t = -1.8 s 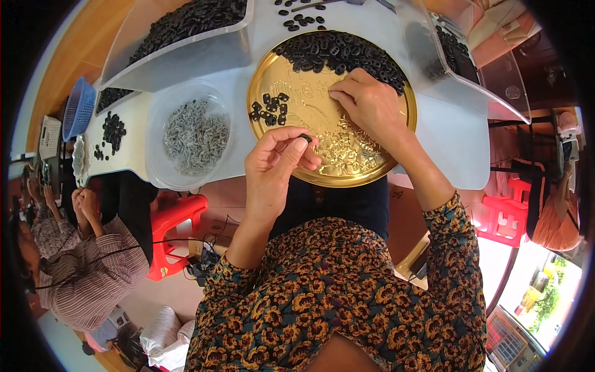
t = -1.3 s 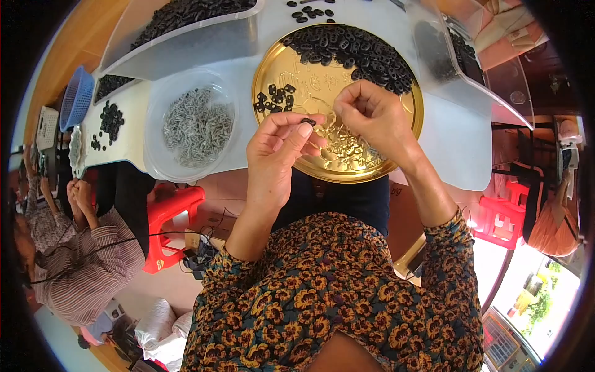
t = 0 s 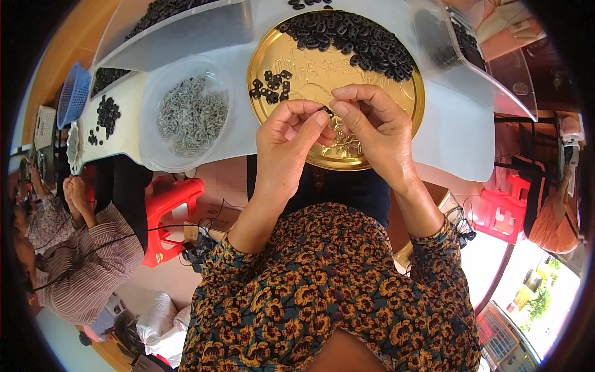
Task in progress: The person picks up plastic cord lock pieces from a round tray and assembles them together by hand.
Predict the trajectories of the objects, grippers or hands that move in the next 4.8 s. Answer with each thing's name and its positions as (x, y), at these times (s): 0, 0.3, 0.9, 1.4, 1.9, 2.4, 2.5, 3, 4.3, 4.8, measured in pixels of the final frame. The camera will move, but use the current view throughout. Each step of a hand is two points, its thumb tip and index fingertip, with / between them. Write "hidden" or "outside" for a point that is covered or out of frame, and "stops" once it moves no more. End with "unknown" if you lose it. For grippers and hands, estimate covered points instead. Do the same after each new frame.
right hand: (342, 106)/(338, 94) (340, 108)/(335, 95) (338, 106)/(336, 94) (337, 108)/(336, 93) (339, 107)/(343, 82) (343, 109)/(344, 104) (342, 112)/(345, 107) (337, 115)/(342, 113) (343, 121)/(349, 119) (345, 121)/(348, 117)

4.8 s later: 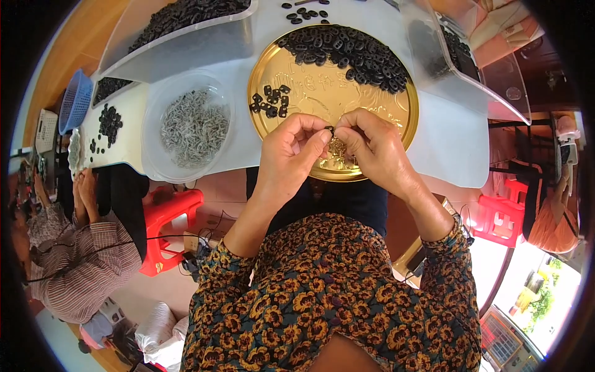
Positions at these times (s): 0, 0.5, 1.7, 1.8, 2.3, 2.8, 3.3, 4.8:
small black cord lock plunger: (329, 129) (327, 131) (308, 120) (311, 120) (315, 127) (322, 130) (331, 136) (328, 127)
black oval cord lock shell: hidden hidden (333, 92) (332, 99) (336, 115) (336, 115) (345, 118) (343, 124)
tiny metal spring: hidden hidden hidden hidden (324, 128) (333, 130) (340, 133) hidden
left hand: (326, 134)/(326, 130) (322, 135)/(322, 128) (303, 123)/(307, 114) (305, 122)/(309, 112) (310, 131)/(312, 117) (317, 135)/(320, 122) (327, 141)/(326, 124) (324, 131)/(325, 124)
right hand: (341, 133)/(344, 130) (341, 128)/(342, 128) (340, 96)/(335, 87) (338, 102)/(330, 93) (346, 124)/(338, 101) (342, 126)/(339, 105) (351, 126)/(349, 107) (351, 125)/(346, 111)

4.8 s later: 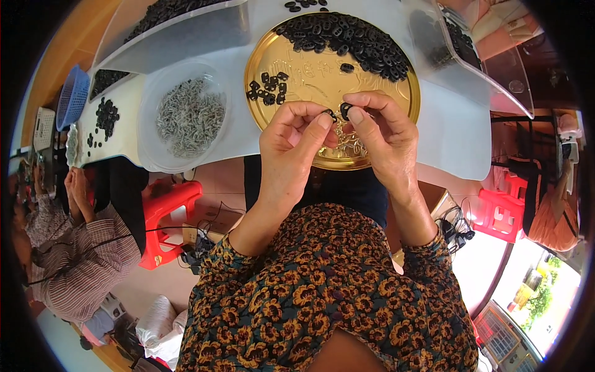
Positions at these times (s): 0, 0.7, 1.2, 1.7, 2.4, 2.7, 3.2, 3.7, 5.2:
small black cord lock plunger: (330, 114) (326, 111) (327, 118) (324, 127) hidden hidden hidden hidden hidden
black oval cord lock shell: (346, 112) (331, 110) (333, 114) (327, 127) hidden hidden hidden hidden hidden
small black cord lock plunger: hidden hidden hidden hidden hidden hidden (286, 75) (298, 83) (281, 123)
left hand: (326, 119)/(327, 112) (322, 117)/(324, 115) (322, 120)/(327, 103) (331, 135)/(341, 120) (321, 126)/(322, 102) (304, 139)/(308, 119) (305, 147)/(313, 135) (299, 134)/(306, 122) (277, 127)/(284, 117)
right hand: (354, 113)/(349, 98) (341, 113)/(334, 100) (344, 110)/(336, 89) (344, 126)/(333, 89) (478, 50)/(479, 35) (418, 50)/(417, 36) (297, 76)/(291, 70) (303, 78)/(304, 73) (373, 109)/(373, 102)

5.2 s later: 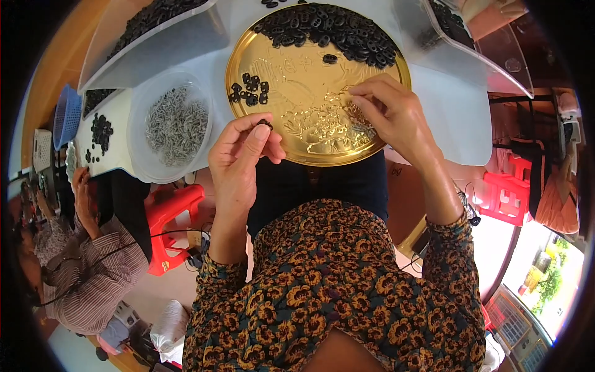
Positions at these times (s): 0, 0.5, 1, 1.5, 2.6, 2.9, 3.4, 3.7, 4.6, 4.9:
small black cord lock plunger: (265, 124) (263, 135) (262, 138) (262, 144) (274, 139) (301, 111) (311, 84) (325, 82) (341, 77) (343, 79)
tiny metal spring: hidden hidden hidden hidden hidden (316, 100) (325, 85) (339, 86) (350, 78) (348, 79)
left hand: (260, 128)/(268, 117) (257, 139)/(264, 128) (257, 142)/(263, 131) (257, 148)/(263, 138) (271, 142)/(278, 132) (297, 114)/(305, 102) (303, 88)/(315, 78) (317, 83)/(330, 73) (337, 80)/(338, 76) (338, 81)/(340, 80)
right hand: (362, 100)/(361, 92) (343, 100)/(343, 96) (330, 114)/(330, 107) (336, 131)/(337, 127) (326, 114)/(329, 110) (332, 97)/(336, 92) (339, 83)/(336, 72) (355, 78)/(350, 69) (363, 70)/(354, 73) (357, 74)/(355, 77)

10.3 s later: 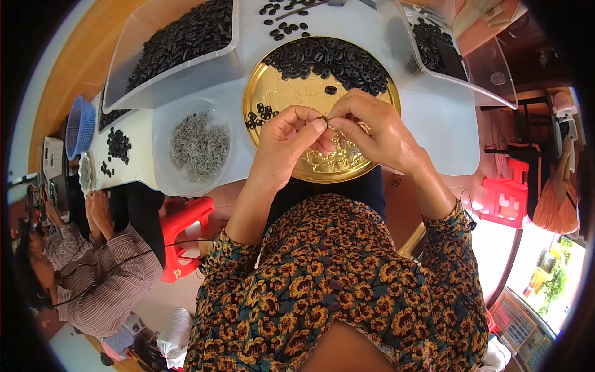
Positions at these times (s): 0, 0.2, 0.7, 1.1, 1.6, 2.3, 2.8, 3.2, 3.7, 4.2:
small black cord lock plunger: (324, 120) (324, 119) (326, 119) (325, 119) (325, 116) (324, 124) (323, 126) (304, 123) (307, 117) (301, 119)
black oval cord lock shell: (330, 89) (330, 89) (330, 89) (330, 89) (330, 89) (330, 89) (330, 89) (327, 91) (325, 92) (321, 97)
tiny metal spring: hidden (329, 119) hidden hidden hidden hidden hidden hidden (315, 115) (312, 118)
left hand: (321, 122)/(325, 122) (320, 121)/(325, 119) (321, 119)/(325, 118) (321, 121)/(325, 120) (322, 119)/(325, 119) (322, 126)/(325, 127) (320, 129)/(322, 131) (300, 125)/(304, 124) (304, 120)/(308, 112) (299, 123)/(302, 111)
right hand: (340, 124)/(339, 116) (340, 120)/(341, 114) (340, 119)/(343, 112) (341, 122)/(344, 114) (337, 121)/(342, 116) (336, 129)/(341, 124) (334, 128)/(337, 132) (338, 97)/(333, 90) (336, 92)/(328, 84) (334, 105)/(327, 88)

